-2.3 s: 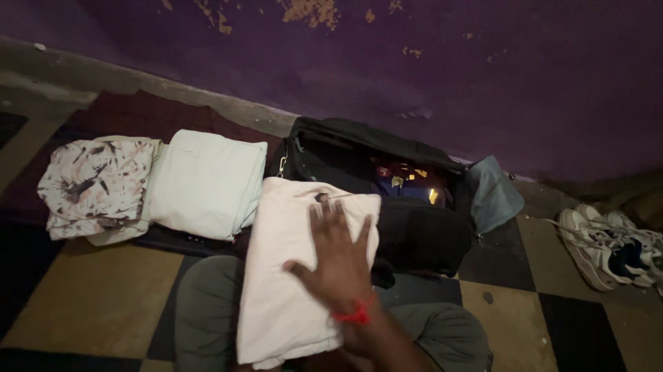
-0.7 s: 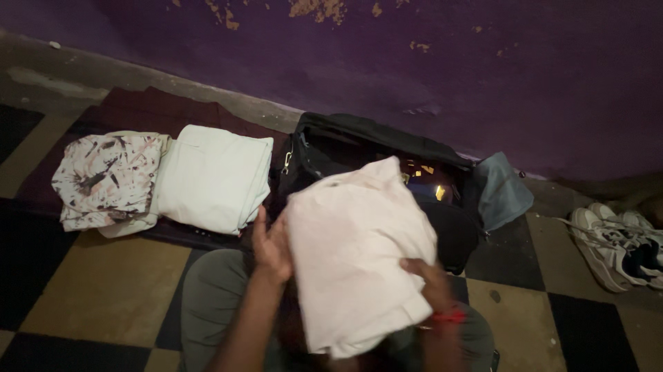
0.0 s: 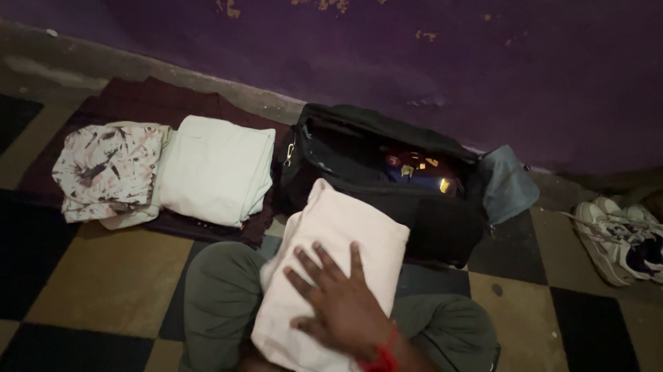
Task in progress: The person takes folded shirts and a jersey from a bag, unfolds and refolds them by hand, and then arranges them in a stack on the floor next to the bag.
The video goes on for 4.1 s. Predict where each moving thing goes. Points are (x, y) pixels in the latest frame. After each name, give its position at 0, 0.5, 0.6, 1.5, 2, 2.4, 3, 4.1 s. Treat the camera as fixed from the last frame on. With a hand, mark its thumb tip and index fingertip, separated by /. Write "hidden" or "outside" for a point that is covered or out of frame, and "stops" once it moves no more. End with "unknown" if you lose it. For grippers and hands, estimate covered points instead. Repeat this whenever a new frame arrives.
pale pink folded shirt: (331, 271) (337, 288) (337, 288) (226, 226) (181, 209) (115, 175) stops
left hand: (285, 241)/(311, 224) (317, 272)/(345, 250) (318, 275)/(347, 253) (167, 244)/(160, 218) (115, 205)/(116, 189) (66, 174)/(52, 164) (156, 170)/(135, 137) (146, 161)/(104, 136)
right hand: (288, 326)/(286, 270) (374, 238)/(379, 216) (380, 252)/(380, 228) (267, 167)/(245, 167) (189, 171)/(199, 153) (148, 174)/(159, 144) (213, 234)/(209, 227) (286, 270)/(284, 276)

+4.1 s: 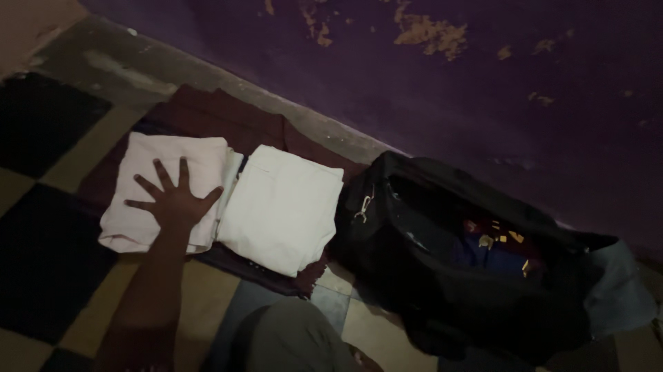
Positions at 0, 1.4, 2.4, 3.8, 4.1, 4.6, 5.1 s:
black duffel bag: (466, 258) (467, 247) (464, 249) (456, 247) stops
left hand: (222, 191)/(182, 158) (513, 273)/(491, 266) (490, 304)/(468, 309) (477, 285)/(456, 285) (480, 266)/(469, 259) (450, 281)/(447, 261) (466, 267)/(447, 274)
right hand: (345, 329)/(338, 330) (562, 283)/(564, 271) (528, 341)/(532, 349) (516, 332)/(520, 342) (519, 334)/(524, 343) (503, 333)/(509, 340) (507, 334)/(514, 343)

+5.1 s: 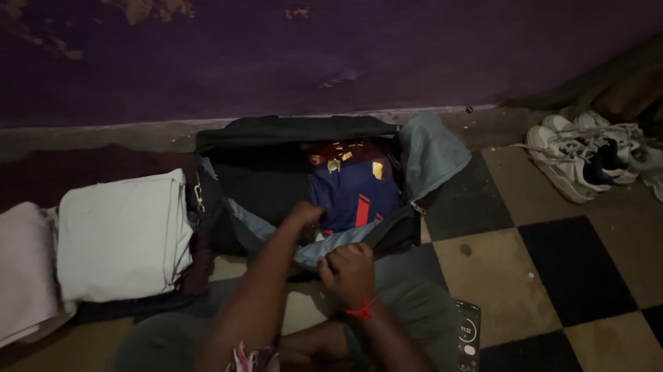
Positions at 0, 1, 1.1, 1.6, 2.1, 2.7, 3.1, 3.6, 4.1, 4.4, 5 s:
navy and red jersey with gold print: (352, 186) (352, 186) (352, 186) (370, 177) (376, 173) (357, 176) (351, 176) (356, 176) (353, 176) (352, 178) (360, 170)
left hand: (328, 207)/(320, 220) (349, 201)/(351, 184) (350, 191)/(356, 167) (359, 189)/(359, 179) (370, 165)/(361, 143) (315, 181)/(310, 184) (326, 189)/(328, 191) (330, 193)/(329, 190) (327, 185)/(329, 187) (333, 187)/(331, 188) (328, 153)/(341, 156)
right hand: (322, 259)/(330, 263) (322, 261)/(330, 264) (323, 263)/(330, 264) (323, 265)/(329, 262) (323, 262)/(332, 261) (348, 192)/(355, 186) (345, 192)/(352, 184) (345, 199)/(353, 193) (361, 180)/(365, 175) (367, 182)/(372, 174) (338, 206)/(355, 157)

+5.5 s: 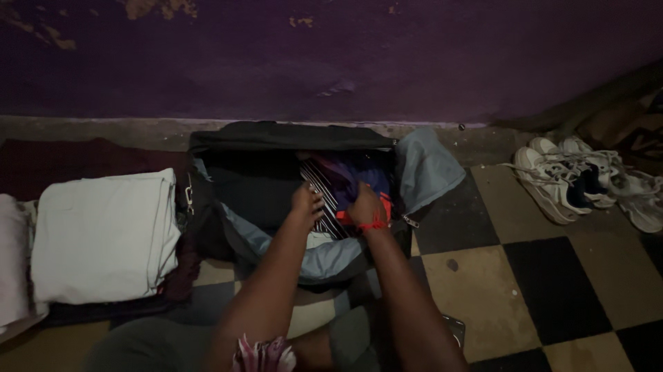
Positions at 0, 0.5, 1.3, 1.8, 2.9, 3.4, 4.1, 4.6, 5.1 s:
navy and red jersey with gold print: (355, 186) (355, 185) (183, 325) (174, 341) (194, 361) (224, 343) (242, 271) (252, 292) (216, 339)
left hand: (308, 181)/(316, 187) (306, 187)/(319, 192) (176, 272)/(220, 249) (160, 320)/(209, 294) (174, 318)/(236, 294) (163, 323)/(233, 297) (239, 286)/(257, 275) (241, 284)/(256, 266) (225, 306)/(245, 284)
right hand: (354, 204)/(360, 181) (349, 202)/(348, 178) outside (191, 325)/(224, 257) (212, 312)/(222, 256) (260, 309)/(265, 285) (289, 284)/(284, 243) (290, 298)/(280, 260) (231, 329)/(241, 295)

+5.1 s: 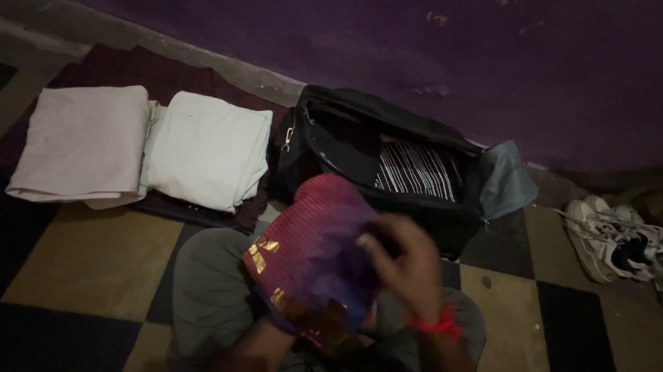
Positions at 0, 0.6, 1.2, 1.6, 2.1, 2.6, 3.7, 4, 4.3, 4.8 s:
navy and red jersey with gold print: (316, 256) (321, 251) (322, 248) (322, 252) (328, 249) (364, 250) (358, 245) (364, 236) (385, 252) (383, 203)
left hand: (315, 238)/(331, 227) (305, 227)/(328, 219) (300, 225)/(329, 220) (300, 228)/(335, 226) (297, 220)/(337, 222) (282, 195)/(339, 208) (340, 232)/(341, 225) (339, 219)/(337, 214) (339, 184)/(337, 169) (340, 221)/(385, 220)
right hand: (360, 242)/(367, 220) (372, 250)/(371, 233) (389, 247)/(395, 237) (387, 254)/(374, 237) (384, 259)/(378, 245) (427, 251)/(415, 236) (399, 268)/(392, 248) (409, 257)/(402, 241) (430, 243)/(418, 231) (350, 255)/(351, 242)

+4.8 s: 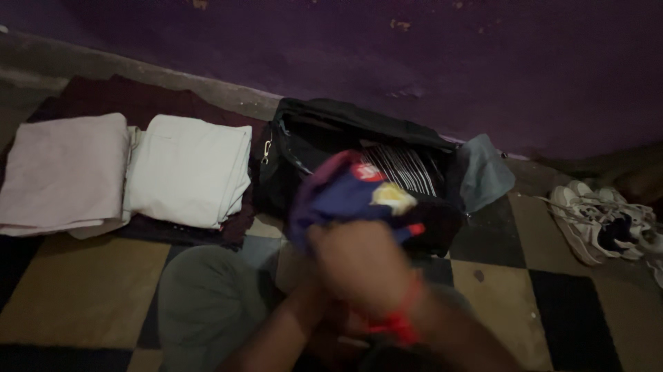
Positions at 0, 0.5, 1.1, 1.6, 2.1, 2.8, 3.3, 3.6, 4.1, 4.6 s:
navy and red jersey with gold print: (352, 202) (325, 250) (318, 237) (350, 268) (373, 268) (278, 249) (274, 251) (251, 242) (42, 122) (65, 171)
left hand: (315, 223)/(360, 218) (306, 235)/(343, 227) (280, 233)/(291, 217) (421, 288)/(401, 234) (305, 259)/(282, 235) (214, 249)/(229, 241) (231, 255)/(229, 247) (203, 248)/(199, 243) (35, 120)/(38, 110) (58, 197)/(10, 220)
right hand: (322, 254)/(322, 242) (370, 243)/(375, 221) (352, 278)/(352, 257) (360, 291)/(351, 274) (371, 267)/(361, 252) (299, 238)/(292, 229) (277, 261)/(278, 248) (269, 236)/(268, 220) (222, 254)/(222, 235) (228, 251)/(226, 234)

